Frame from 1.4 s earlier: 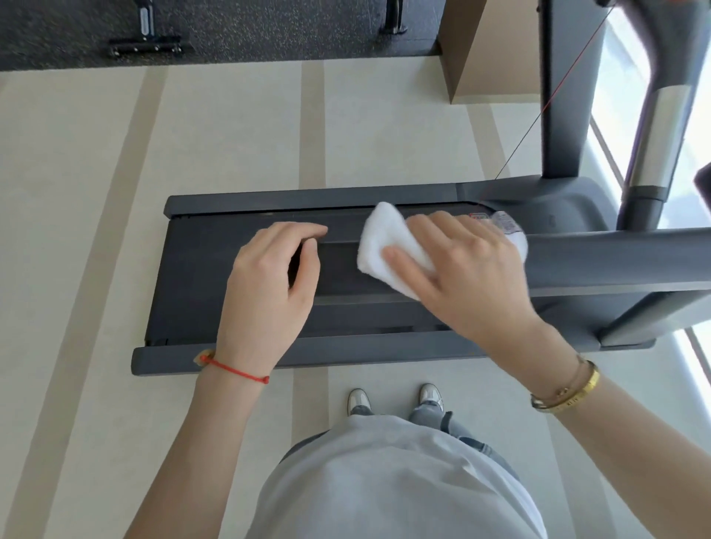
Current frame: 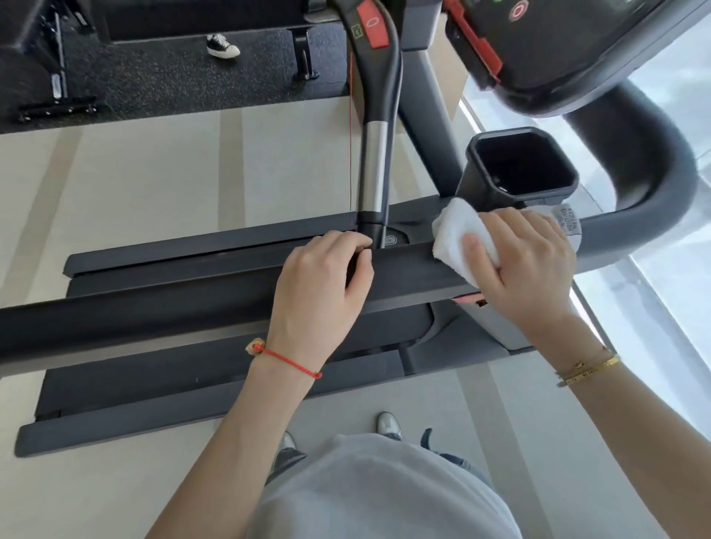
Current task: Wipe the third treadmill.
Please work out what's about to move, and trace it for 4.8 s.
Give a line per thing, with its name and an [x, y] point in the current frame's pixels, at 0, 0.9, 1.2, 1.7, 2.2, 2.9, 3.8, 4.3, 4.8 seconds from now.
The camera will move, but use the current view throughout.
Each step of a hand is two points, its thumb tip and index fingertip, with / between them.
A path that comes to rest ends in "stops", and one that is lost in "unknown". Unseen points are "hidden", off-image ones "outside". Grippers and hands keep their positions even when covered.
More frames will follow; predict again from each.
white cleaning cloth: [469, 237] [464, 246] [510, 234] [655, 113] [536, 152] [523, 147] [522, 143] [529, 146] [533, 144]
left hand: [362, 251]/[367, 245] [374, 239]/[381, 247] [374, 241]/[380, 249] [450, 197]/[451, 192] [487, 153]/[473, 141] [481, 160]/[476, 147] stops
right hand: [483, 223]/[489, 240] [466, 240]/[476, 228] [518, 231]/[522, 221] [701, 104]/[661, 144] [535, 150]/[542, 143] [525, 147]/[519, 116] [523, 142]/[519, 114] [524, 135]/[528, 137] [527, 140]/[534, 137]

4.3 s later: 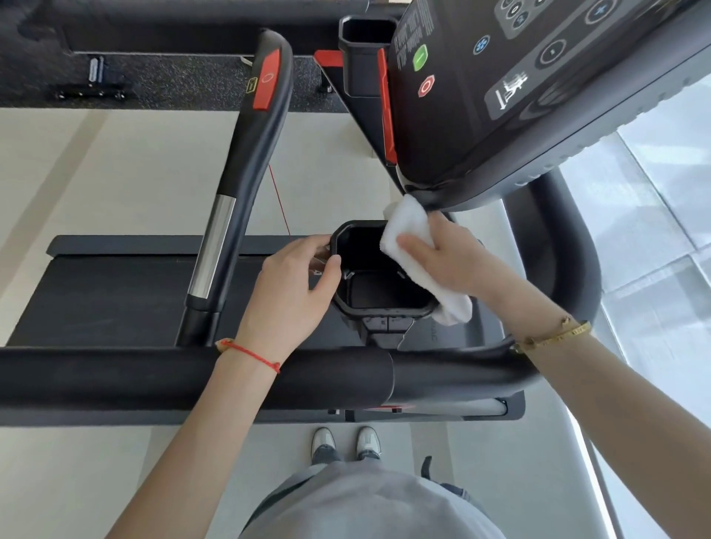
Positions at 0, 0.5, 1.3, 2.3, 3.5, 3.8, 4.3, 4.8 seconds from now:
white cleaning cloth: [413, 242] [416, 243] [424, 277] [375, 315] [416, 246] [369, 233] [387, 241] [374, 240]
right hand: [401, 233]/[421, 230] [401, 240]/[425, 232] [429, 291]/[414, 238] [359, 328]/[373, 301] [404, 244]/[427, 227] [374, 249]/[372, 203] [386, 248]/[391, 213] [375, 247]/[381, 207]

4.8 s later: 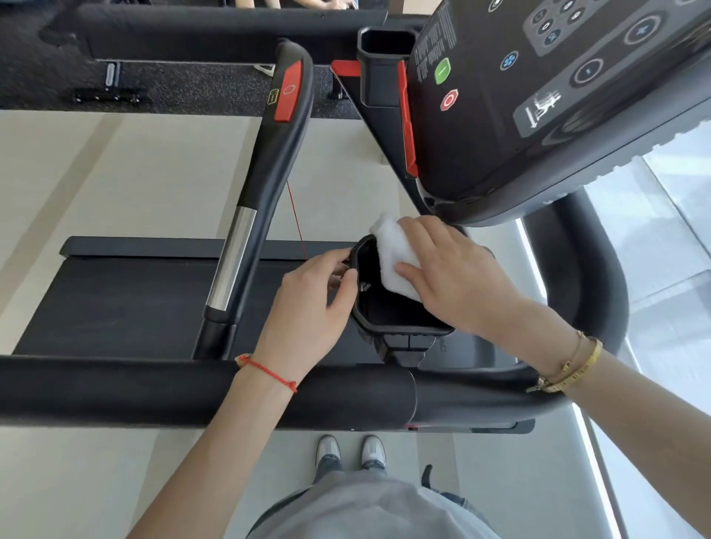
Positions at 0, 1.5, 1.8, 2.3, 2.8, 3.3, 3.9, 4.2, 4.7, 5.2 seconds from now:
white cleaning cloth: [396, 253] [446, 283] [442, 261] [441, 264] [443, 269] [422, 258] [377, 248] [413, 257] [371, 252] [449, 286]
right hand: [398, 260]/[403, 219] [428, 284]/[450, 289] [429, 247]/[449, 257] [428, 267]/[453, 267] [427, 273]/[452, 286] [416, 259]/[433, 228] [377, 259]/[378, 223] [409, 262]/[410, 226] [372, 255]/[361, 227] [441, 289]/[458, 283]

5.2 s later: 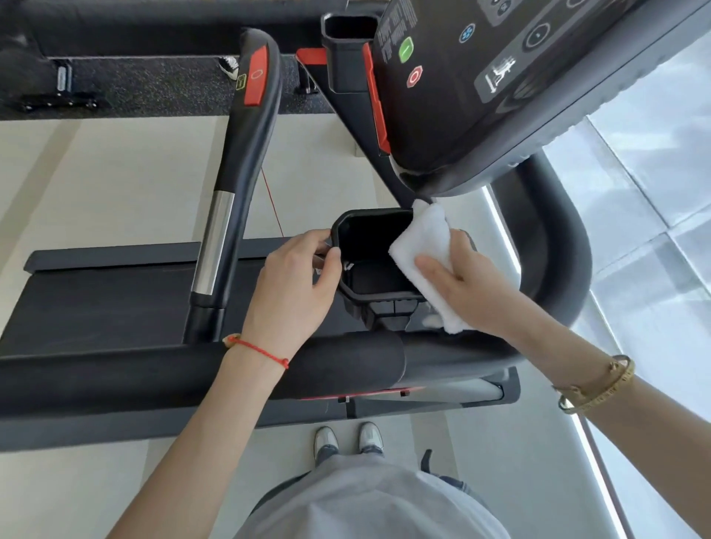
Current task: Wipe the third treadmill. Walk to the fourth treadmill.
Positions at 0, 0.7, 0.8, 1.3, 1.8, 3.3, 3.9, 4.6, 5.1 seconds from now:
white cleaning cloth: [428, 253] [338, 262] [347, 280] [376, 328] [385, 531] outside outside outside outside
left hand: [334, 247]/[338, 232] [306, 281]/[318, 265] [310, 290]/[318, 267] [292, 342]/[302, 307] outside/[272, 534] outside outside outside outside
right hand: [420, 256]/[436, 251] [324, 273]/[347, 233] [333, 297]/[355, 257] [370, 355]/[368, 305] outside/[378, 497] outside outside outside outside

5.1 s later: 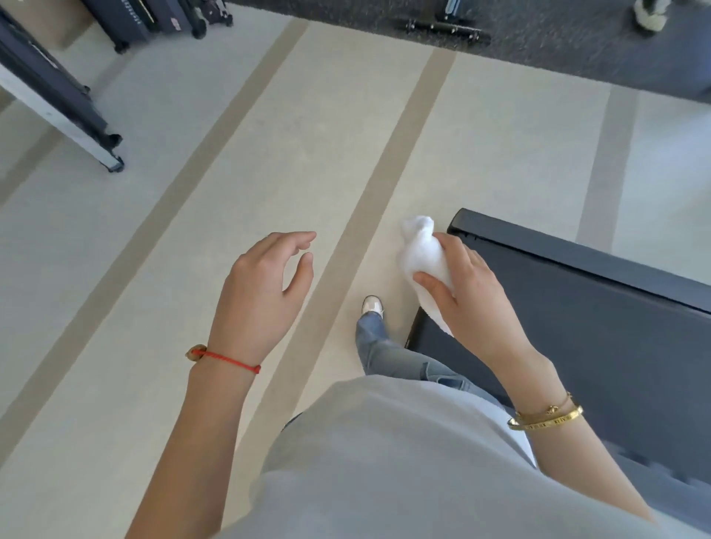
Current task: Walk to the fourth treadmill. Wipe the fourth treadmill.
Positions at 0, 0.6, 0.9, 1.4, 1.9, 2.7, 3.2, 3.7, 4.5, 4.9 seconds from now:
white cleaning cloth: [425, 262] [528, 76] [568, 43] outside outside outside outside outside outside outside
left hand: [302, 256]/[312, 239] [445, 13]/[456, 10] outside outside outside outside outside outside outside outside
right hand: [420, 271]/[431, 241] [524, 75]/[542, 65] [562, 40]/[581, 40] outside outside outside outside outside outside outside

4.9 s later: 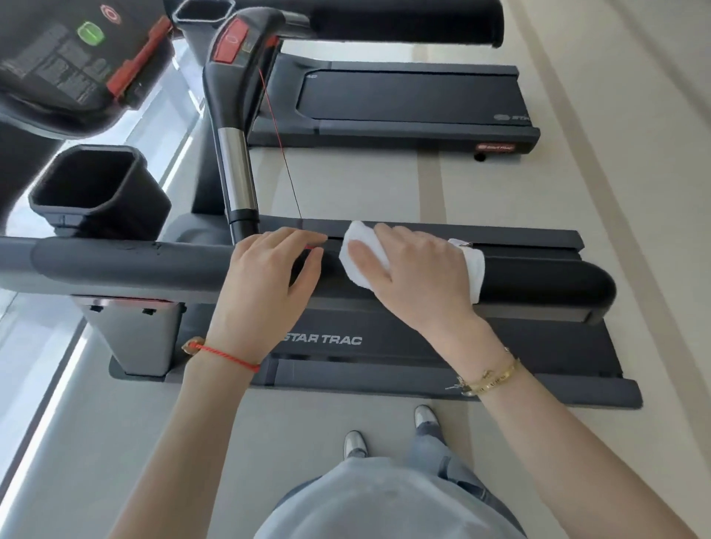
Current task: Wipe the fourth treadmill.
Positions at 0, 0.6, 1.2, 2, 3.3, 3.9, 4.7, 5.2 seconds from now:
white cleaning cloth: [371, 253] [402, 266] [581, 268] [539, 255] [130, 255] [85, 241] [178, 250] [65, 244]
left hand: [314, 252]/[321, 243] [345, 264]/[350, 254] [457, 273]/[456, 261] [459, 275]/[459, 262] [38, 238]/[55, 223] [41, 245]/[61, 234] [42, 243]/[61, 233] [5, 243]/[29, 235]
right hand: [358, 243]/[388, 258] [397, 259]/[415, 257] [593, 257]/[583, 265] [528, 249]/[552, 267] [107, 265]/[141, 226] [55, 241]/[113, 232] [149, 243]/[195, 242] [26, 245]/[90, 226]

